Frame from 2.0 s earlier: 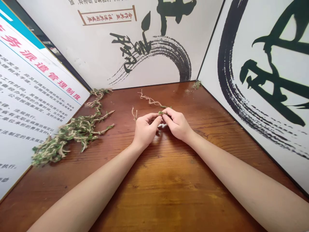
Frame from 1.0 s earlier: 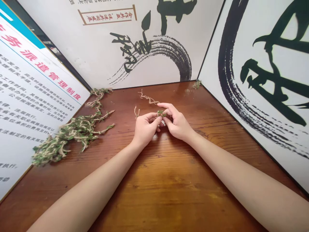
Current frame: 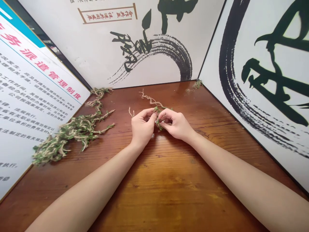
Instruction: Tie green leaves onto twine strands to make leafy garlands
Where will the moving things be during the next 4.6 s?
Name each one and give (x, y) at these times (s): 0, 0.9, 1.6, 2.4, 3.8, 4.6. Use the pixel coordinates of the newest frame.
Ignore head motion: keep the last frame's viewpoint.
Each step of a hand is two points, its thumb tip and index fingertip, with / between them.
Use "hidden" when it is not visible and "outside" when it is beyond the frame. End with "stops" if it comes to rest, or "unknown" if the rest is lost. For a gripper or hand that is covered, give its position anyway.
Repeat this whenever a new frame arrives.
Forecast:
twine strand with green leaves: (158, 116) (161, 118) (162, 117) (160, 116) (164, 114) (164, 115)
left hand: (159, 113)/(158, 110) (160, 115)/(158, 115) (162, 116)/(160, 115) (159, 117)/(161, 117) (166, 117)/(162, 116) (165, 116)/(162, 116)
right hand: (160, 124)/(160, 121) (168, 121)/(167, 116) (159, 123)/(157, 110) (160, 118)/(163, 116) (164, 114)/(167, 114) (164, 116)/(166, 113)

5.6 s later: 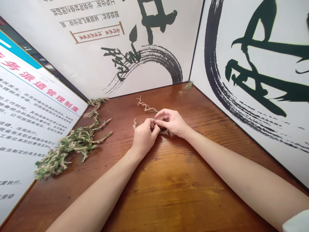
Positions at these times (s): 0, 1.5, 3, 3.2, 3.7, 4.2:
left hand: (156, 125)/(156, 125) (157, 125)/(155, 127) (157, 123)/(154, 126) (153, 126)/(150, 132) (167, 134)/(161, 143) (179, 169)/(167, 173)
right hand: (153, 124)/(156, 118) (157, 121)/(156, 119) (160, 119)/(158, 117) (161, 118)/(159, 115) stops

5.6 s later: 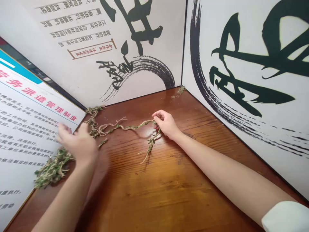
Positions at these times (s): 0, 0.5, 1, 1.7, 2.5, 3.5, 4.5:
twine strand with green leaves: (148, 122) (152, 120) (153, 123) (155, 120) (155, 119) (158, 121) (154, 118)
right hand: (155, 118)/(154, 117) (154, 120)/(151, 114) (157, 120)/(153, 116) (159, 117)/(156, 112) (162, 114)/(160, 109) (169, 112)/(165, 108) (161, 120)/(156, 112)

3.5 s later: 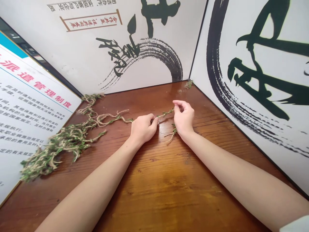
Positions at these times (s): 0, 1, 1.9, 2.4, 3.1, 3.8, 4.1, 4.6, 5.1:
twine strand with green leaves: (164, 115) (160, 111) (155, 116) (158, 115) (153, 117) (157, 121) stops
left hand: (157, 118)/(154, 124) (155, 114)/(153, 124) (153, 114)/(152, 120) (157, 113)/(158, 119) (148, 112)/(151, 118) (160, 120)/(156, 119) (160, 124)/(156, 119) (159, 125)/(155, 123) (160, 125)/(156, 122)
right hand: (176, 106)/(173, 102) (167, 114)/(163, 104) (161, 116)/(155, 116) (160, 116)/(157, 118) (154, 118)/(153, 123) (158, 119)/(160, 126) (159, 118)/(159, 124) (158, 120)/(158, 126) (157, 121)/(158, 125)

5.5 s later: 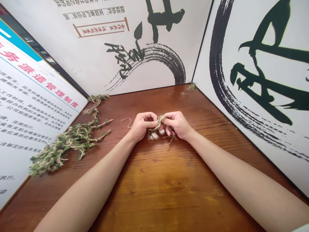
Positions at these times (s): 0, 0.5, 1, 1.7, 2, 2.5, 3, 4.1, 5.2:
left hand: (161, 125)/(156, 123) (161, 120)/(159, 116) (160, 114)/(157, 116) (156, 115)/(157, 116) (158, 115)/(156, 114) (155, 115)/(155, 117) (152, 115)/(154, 117) (163, 116)/(163, 121) (161, 120)/(158, 124)
right hand: (159, 120)/(159, 122) (158, 116)/(161, 117) (158, 121)/(158, 120) (159, 114)/(161, 116) (154, 119)/(160, 119) (157, 120)/(159, 118) (158, 118)/(160, 117) (158, 114)/(162, 121) (160, 118)/(158, 121)

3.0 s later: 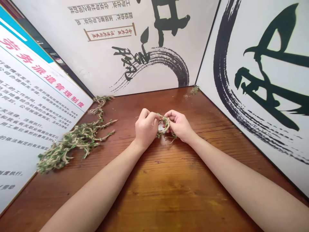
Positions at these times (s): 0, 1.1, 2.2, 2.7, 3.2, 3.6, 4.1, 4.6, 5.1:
left hand: (156, 117)/(158, 118) (168, 118)/(167, 122) (166, 122)/(162, 125) (165, 120)/(163, 128) (165, 123)/(163, 126) (165, 123)/(161, 126) (165, 121)/(163, 128) (166, 124)/(163, 127) (162, 119)/(159, 123)
right hand: (162, 120)/(164, 119) (163, 115)/(166, 122) (165, 119)/(163, 122) (162, 120)/(167, 124) (163, 125)/(166, 125) (158, 128)/(165, 125) (163, 118)/(165, 123) (159, 121)/(166, 124) (160, 120)/(169, 122)

